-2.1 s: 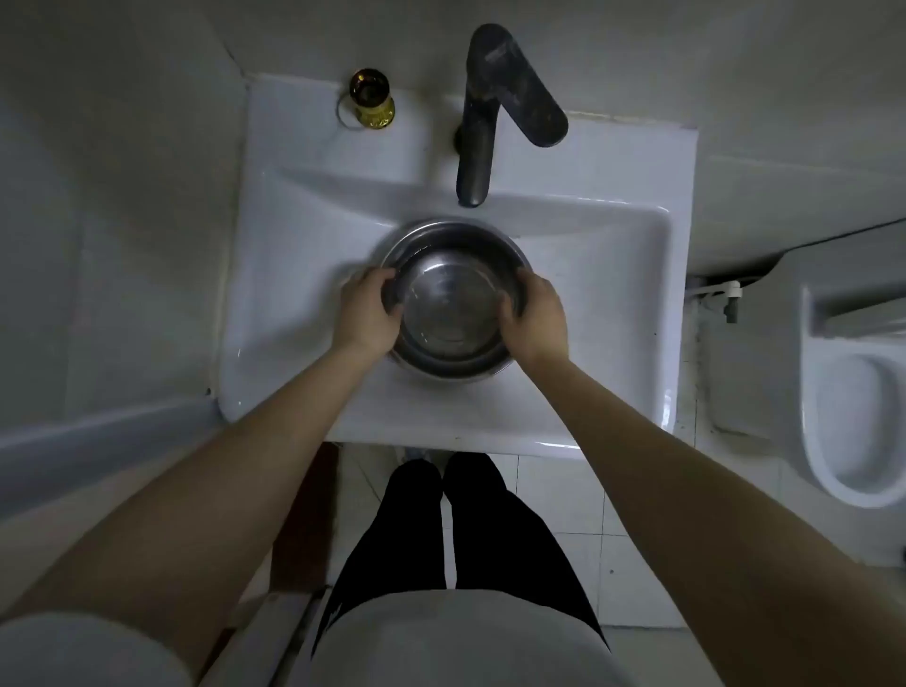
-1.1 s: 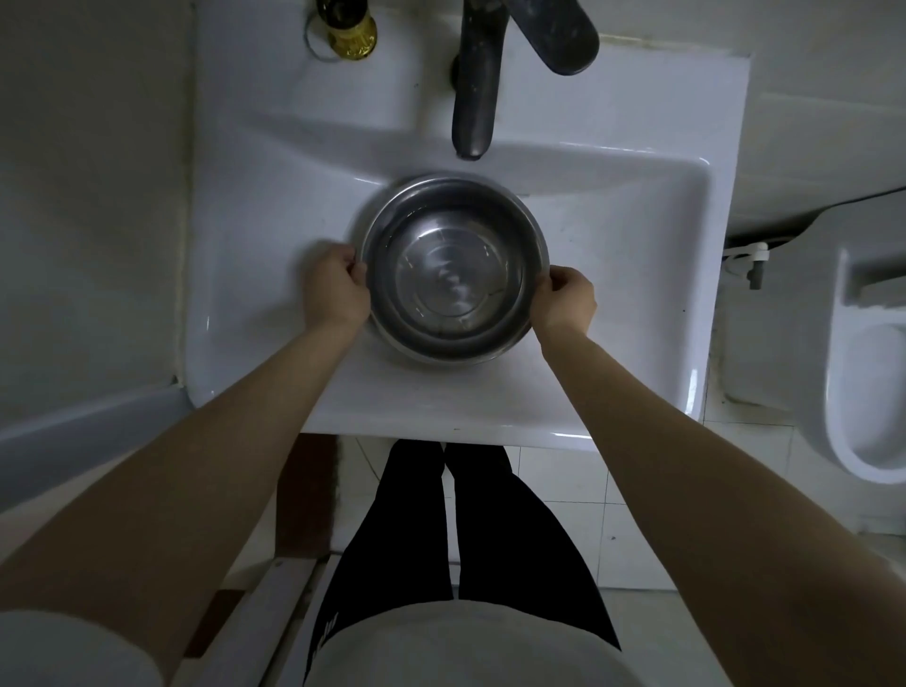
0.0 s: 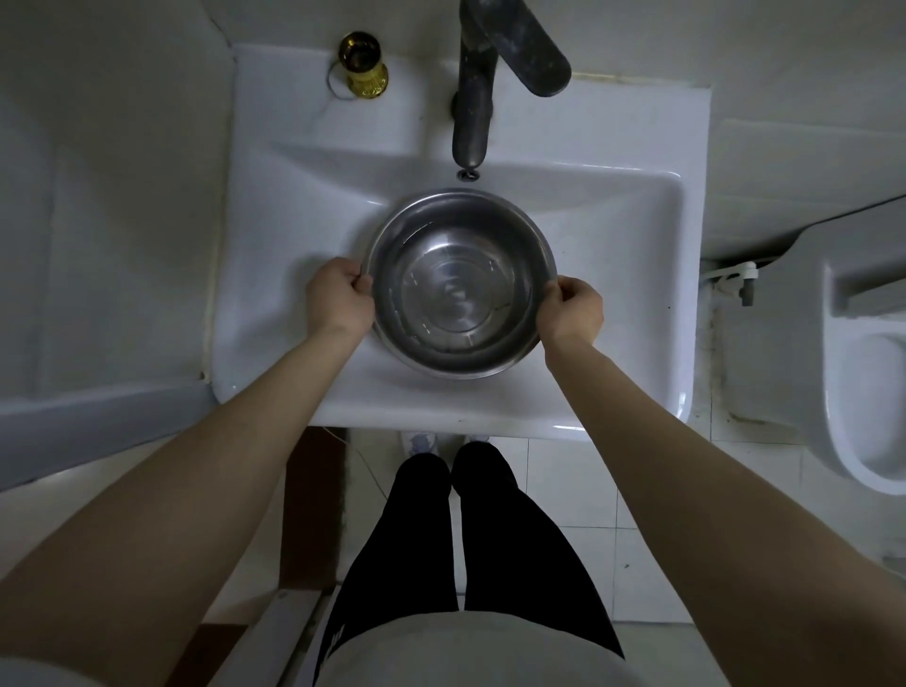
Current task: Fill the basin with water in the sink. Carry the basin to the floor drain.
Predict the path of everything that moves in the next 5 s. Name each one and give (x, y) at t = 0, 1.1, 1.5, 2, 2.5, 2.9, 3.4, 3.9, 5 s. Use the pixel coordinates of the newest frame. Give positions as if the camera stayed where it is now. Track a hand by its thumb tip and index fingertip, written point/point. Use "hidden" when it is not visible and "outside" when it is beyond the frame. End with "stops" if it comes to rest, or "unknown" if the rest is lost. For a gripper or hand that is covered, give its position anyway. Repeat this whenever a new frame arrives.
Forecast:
stainless steel basin: (459, 283) (460, 321) (469, 316) (484, 263) (539, 231) (620, 274) outside outside outside
left hand: (360, 275)/(355, 272) (332, 299)/(332, 297) (319, 278)/(324, 282) (264, 198)/(271, 212) (221, 104)/(233, 139) (271, 96)/(253, 104) (670, 181)/(664, 190) outside outside
right hand: (557, 286)/(544, 283) (584, 319)/(561, 321) (624, 308)/(596, 314) (712, 244)/(672, 246) (864, 199)/(805, 209) outside outside outside outside

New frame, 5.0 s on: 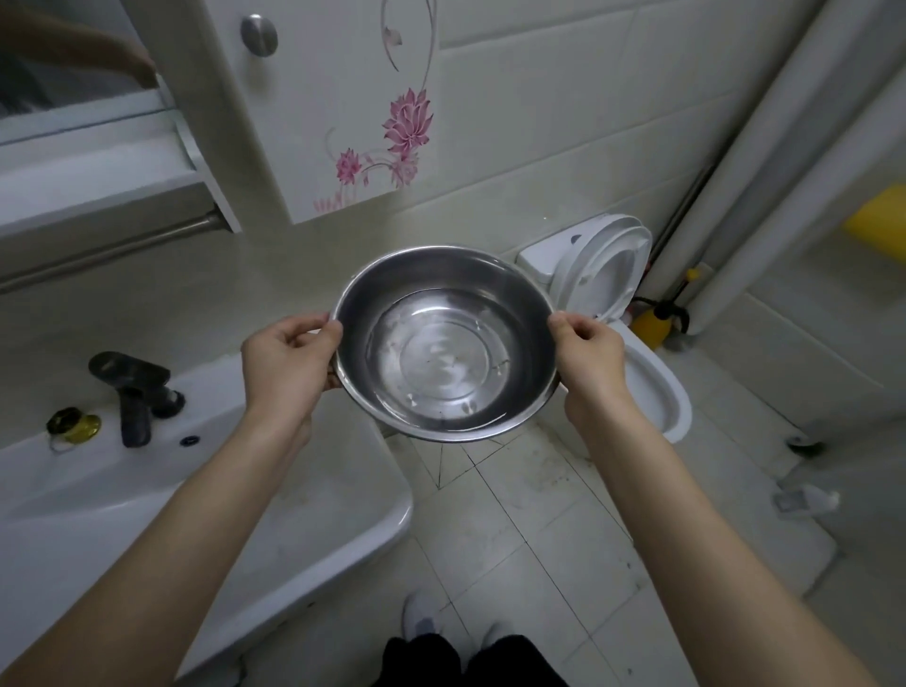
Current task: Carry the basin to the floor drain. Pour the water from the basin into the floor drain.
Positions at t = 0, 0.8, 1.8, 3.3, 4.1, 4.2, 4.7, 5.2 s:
stainless steel basin: (444, 344) (492, 303) (510, 305) (487, 381) (483, 415) (482, 418) (480, 426) (484, 429)
left hand: (337, 322)/(336, 317) (397, 302)/(392, 299) (435, 312)/(446, 302) (441, 389)/(441, 385) (446, 427)/(443, 426) (445, 429)/(443, 429) (447, 440)/(445, 443) (455, 445)/(454, 448)
right hand: (557, 313)/(543, 319) (575, 266)/(564, 271) (576, 274)/(568, 280) (529, 356)/(524, 359) (515, 391)/(511, 396) (514, 394)/(511, 398) (507, 399)/(505, 405) (508, 400)/(507, 405)

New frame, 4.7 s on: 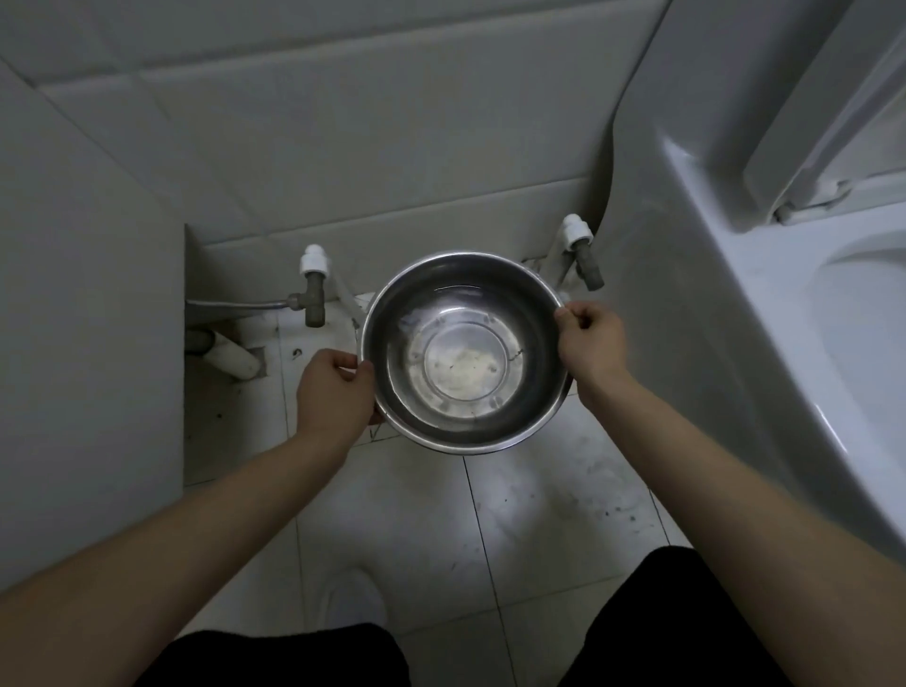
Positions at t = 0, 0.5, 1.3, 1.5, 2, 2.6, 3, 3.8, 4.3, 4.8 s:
stainless steel basin: (466, 353) (484, 363) (483, 359) (487, 360) (476, 360) (484, 351) stops
left hand: (366, 361)/(360, 366) (404, 375)/(398, 380) (412, 377)/(408, 380) (416, 378)/(412, 380) (406, 378)/(401, 381) (414, 373)/(412, 377) (421, 367)/(423, 373) (425, 376)/(428, 385) stops
right hand: (563, 309)/(552, 323) (564, 314)/(559, 326) (552, 314)/(549, 324) (554, 314)/(551, 324) (540, 312)/(535, 321) (545, 301)/(542, 308) (554, 297)/(550, 307) (552, 295)/(545, 301) (545, 294)/(539, 299) (539, 292)/(533, 299)

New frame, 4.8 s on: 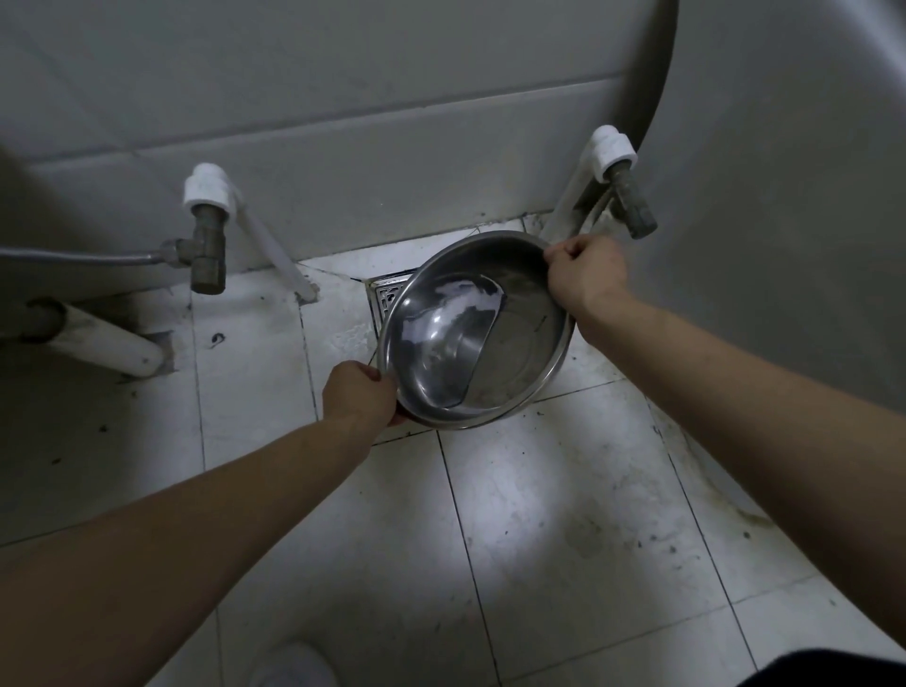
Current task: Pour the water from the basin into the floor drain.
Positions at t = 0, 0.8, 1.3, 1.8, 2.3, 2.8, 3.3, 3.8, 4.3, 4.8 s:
left hand: (389, 377)/(389, 383) (395, 378)/(394, 387) (402, 381)/(401, 392) (400, 384)/(404, 395) (403, 384)/(404, 394) (405, 384)/(407, 392) (406, 386)/(407, 395) stops
right hand: (552, 246)/(543, 258) (550, 238)/(551, 256) (550, 233)/(551, 250) (549, 226)/(546, 244) (550, 224)/(550, 243) (550, 220)/(550, 239) (554, 219)/(548, 240) (550, 217)/(546, 237) (551, 215)/(549, 232) (546, 214)/(542, 242)

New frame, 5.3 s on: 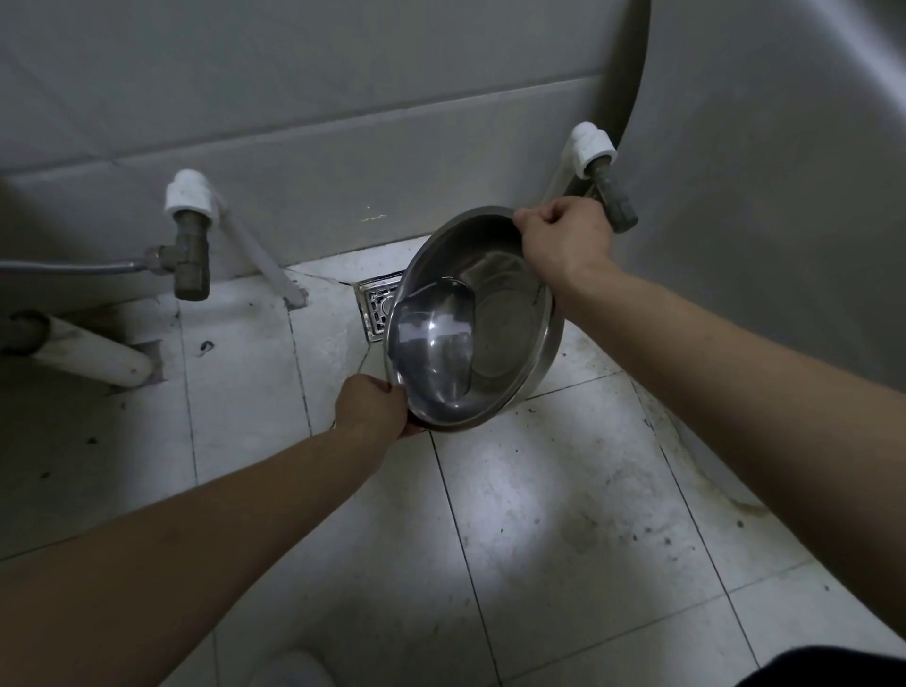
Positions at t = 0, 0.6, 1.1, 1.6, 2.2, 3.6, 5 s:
right hand: (524, 209)/(528, 231) (518, 204)/(520, 231) (511, 203)/(515, 225) (513, 198)/(520, 221) (515, 196)/(523, 220) (501, 187)/(510, 214) (481, 181)/(483, 210)

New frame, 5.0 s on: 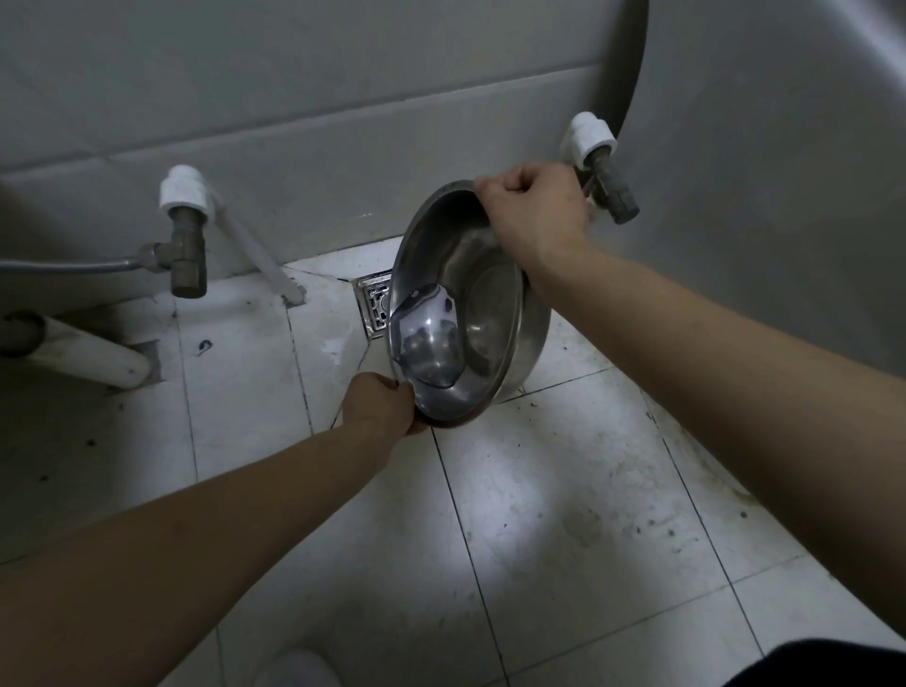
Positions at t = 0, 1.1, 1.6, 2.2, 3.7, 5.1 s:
left hand: (408, 386)/(407, 394) (412, 387)/(410, 393) (416, 386)/(414, 393) (419, 389)/(415, 393) (420, 392)/(415, 398) (396, 366)/(420, 394)
right hand: (480, 173)/(482, 203) (468, 168)/(470, 195) (467, 167)/(470, 193) (469, 164)/(470, 193) (442, 162)/(454, 201) (430, 152)/(448, 203)

